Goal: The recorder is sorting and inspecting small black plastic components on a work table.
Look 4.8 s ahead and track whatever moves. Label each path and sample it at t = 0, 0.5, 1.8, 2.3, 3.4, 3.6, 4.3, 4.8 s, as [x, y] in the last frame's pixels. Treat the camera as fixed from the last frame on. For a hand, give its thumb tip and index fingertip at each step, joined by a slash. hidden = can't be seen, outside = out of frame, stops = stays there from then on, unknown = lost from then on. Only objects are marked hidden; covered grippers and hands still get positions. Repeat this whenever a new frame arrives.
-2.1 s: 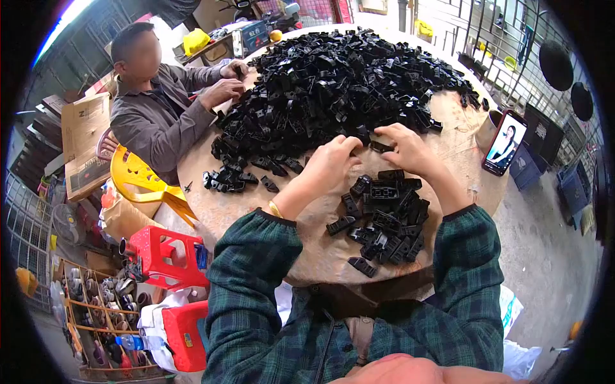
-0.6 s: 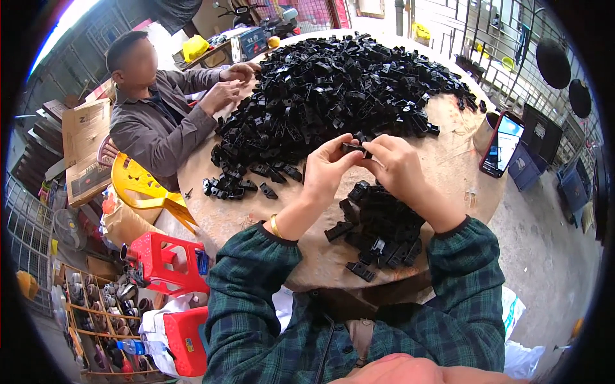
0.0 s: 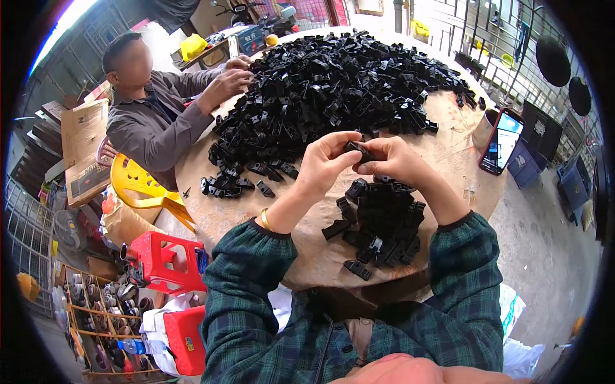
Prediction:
small black plastic part: hidden hidden hidden hidden [321, 156] [342, 148] [349, 145] [353, 145]
small black plastic part: hidden hidden hidden hidden [401, 125] [364, 133] [354, 143] [359, 145]
left hand: [357, 155]/[358, 136] [378, 189]/[380, 165] [353, 150]/[343, 123] [352, 148]/[349, 128] [318, 176]/[307, 164] [346, 160]/[342, 141] [354, 157]/[351, 141] [356, 152]/[356, 134]
right hand: [362, 172]/[354, 155] [417, 120]/[420, 113] [368, 149]/[363, 130] [366, 154]/[362, 138] [407, 132]/[411, 127] [372, 144]/[372, 138] [367, 158]/[370, 152] [364, 157]/[366, 134]

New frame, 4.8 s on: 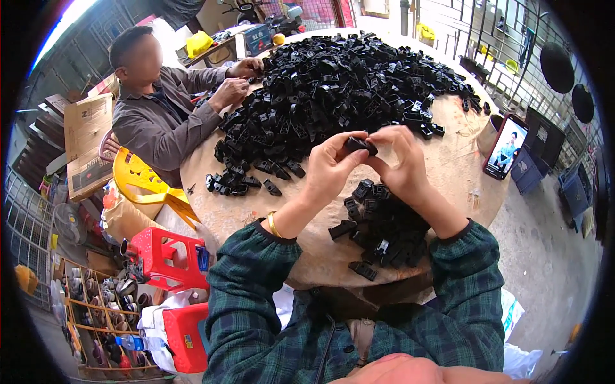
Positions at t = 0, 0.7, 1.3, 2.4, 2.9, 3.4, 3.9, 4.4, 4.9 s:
small black plastic part: hidden [439, 125] [374, 129] [364, 167] hidden hidden hidden hidden hidden
small black plastic part: hidden hidden hidden hidden [417, 130] [359, 144] [358, 145] [356, 148] hidden
left hand: [363, 153]/[363, 134] [333, 151]/[338, 134] [349, 138]/[352, 130] [367, 178]/[371, 156] [325, 161]/[335, 153] [362, 156]/[357, 145] [364, 159]/[361, 144] [360, 158]/[361, 141] [348, 155]/[351, 143]
right hand: [371, 158]/[374, 135] [441, 129]/[440, 119] [384, 142]/[382, 122] [413, 121]/[416, 110] [416, 136]/[417, 125] [375, 156]/[371, 136] [374, 158]/[371, 140] [400, 123]/[396, 114] [391, 139]/[389, 125]

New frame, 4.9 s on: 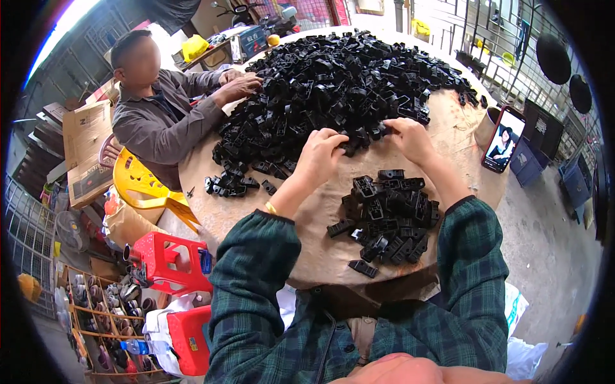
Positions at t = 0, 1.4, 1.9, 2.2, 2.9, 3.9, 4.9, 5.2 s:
small black plastic part: [386, 130] [360, 137] [348, 151] [350, 183] hidden hidden hidden hidden
small black plastic part: hidden hidden [379, 158] [379, 158] [355, 135] [360, 138] [364, 142] [358, 145]
left hand: [345, 152]/[348, 141] [365, 146]/[360, 127] [353, 162]/[350, 145] [370, 155]/[371, 142] [348, 135]/[352, 134] [361, 145]/[359, 133] [360, 151]/[363, 139] [364, 151]/[365, 140]
right hand: [388, 136]/[386, 121] [371, 151]/[368, 131] [408, 115]/[408, 104] [404, 121]/[402, 105] [380, 138]/[370, 126] [381, 138]/[371, 133] [380, 145]/[374, 134] [375, 153]/[368, 134]

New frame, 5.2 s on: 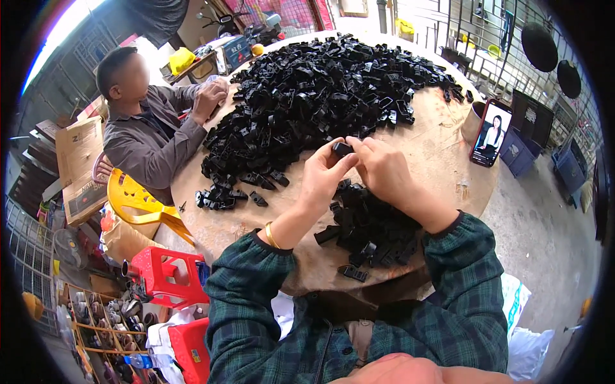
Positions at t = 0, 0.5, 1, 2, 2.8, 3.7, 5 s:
left hand: [349, 155]/[350, 145] [344, 148]/[348, 133] [354, 161]/[355, 139] [337, 154]/[341, 137] [333, 140]/[335, 129] [347, 144]/[346, 132] [348, 148]/[345, 130]
right hand: [361, 157]/[352, 138] [389, 124]/[384, 109] [359, 163]/[347, 140] [392, 137]/[395, 121] [379, 146]/[369, 128] [361, 140]/[358, 127] [364, 134]/[362, 111]

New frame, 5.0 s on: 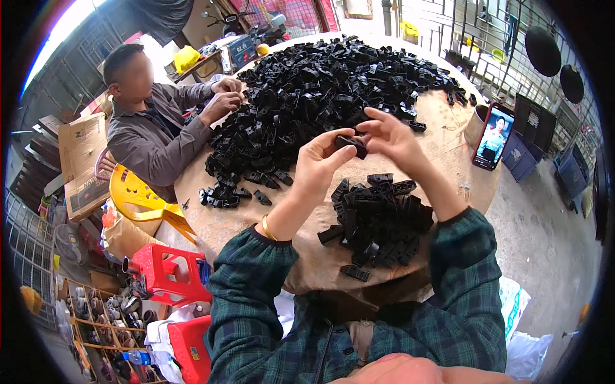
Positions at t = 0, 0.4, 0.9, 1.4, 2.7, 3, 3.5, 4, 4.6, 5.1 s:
small black plastic part: hidden hidden hidden [314, 167] [346, 149] [346, 149] [347, 150] hidden hidden hidden
small black plastic part: hidden hidden hidden hidden hidden hidden hidden hidden [384, 129] [352, 147]
left hand: [354, 149]/[352, 131] [377, 187]/[384, 175] [273, 187]/[275, 163] [312, 180]/[310, 158] [350, 162]/[349, 151] [350, 157]/[348, 141] [347, 159]/[348, 136] [364, 195]/[374, 169] [332, 165]/[330, 155] [356, 163]/[353, 145]
right hand: [370, 136]/[369, 113] [387, 134]/[388, 127] [386, 140]/[386, 127] [383, 154]/[385, 142] [359, 158]/[355, 140] [360, 159]/[356, 142] [356, 166]/[351, 135] [393, 123]/[390, 118] [384, 140]/[376, 122] [368, 143]/[363, 137]

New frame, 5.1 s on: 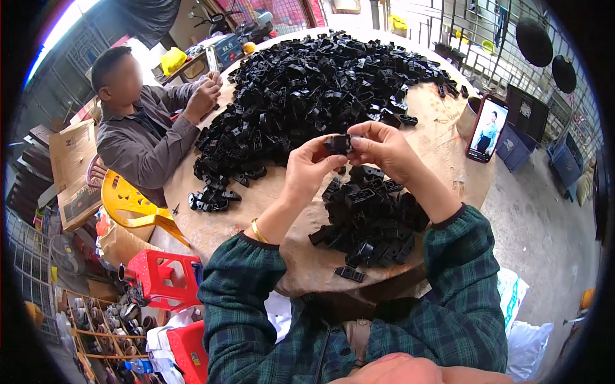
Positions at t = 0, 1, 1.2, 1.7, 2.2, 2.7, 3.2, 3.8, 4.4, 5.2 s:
small black plastic part: hidden hidden hidden [368, 140] [333, 148] [328, 154] [333, 150] hidden hidden hidden
small black plastic part: hidden hidden hidden hidden hidden hidden hidden [362, 135] [337, 143] [341, 148]
left hand: [345, 159]/[340, 141] [338, 166]/[335, 135] [366, 207]/[374, 172] [306, 160]/[294, 143] [333, 160]/[322, 129] [332, 156]/[319, 130] [331, 155]/[325, 122] [319, 160]/[312, 148] [326, 160]/[325, 140] [337, 159]/[335, 142]
right hand: [356, 138]/[351, 132] [363, 123]/[354, 126] [371, 128]/[362, 119] [366, 148]/[374, 137] [346, 160]/[349, 144] [336, 168]/[340, 145] [340, 160]/[336, 151] [368, 137]/[360, 134] [353, 146]/[341, 136] [350, 148]/[339, 140]

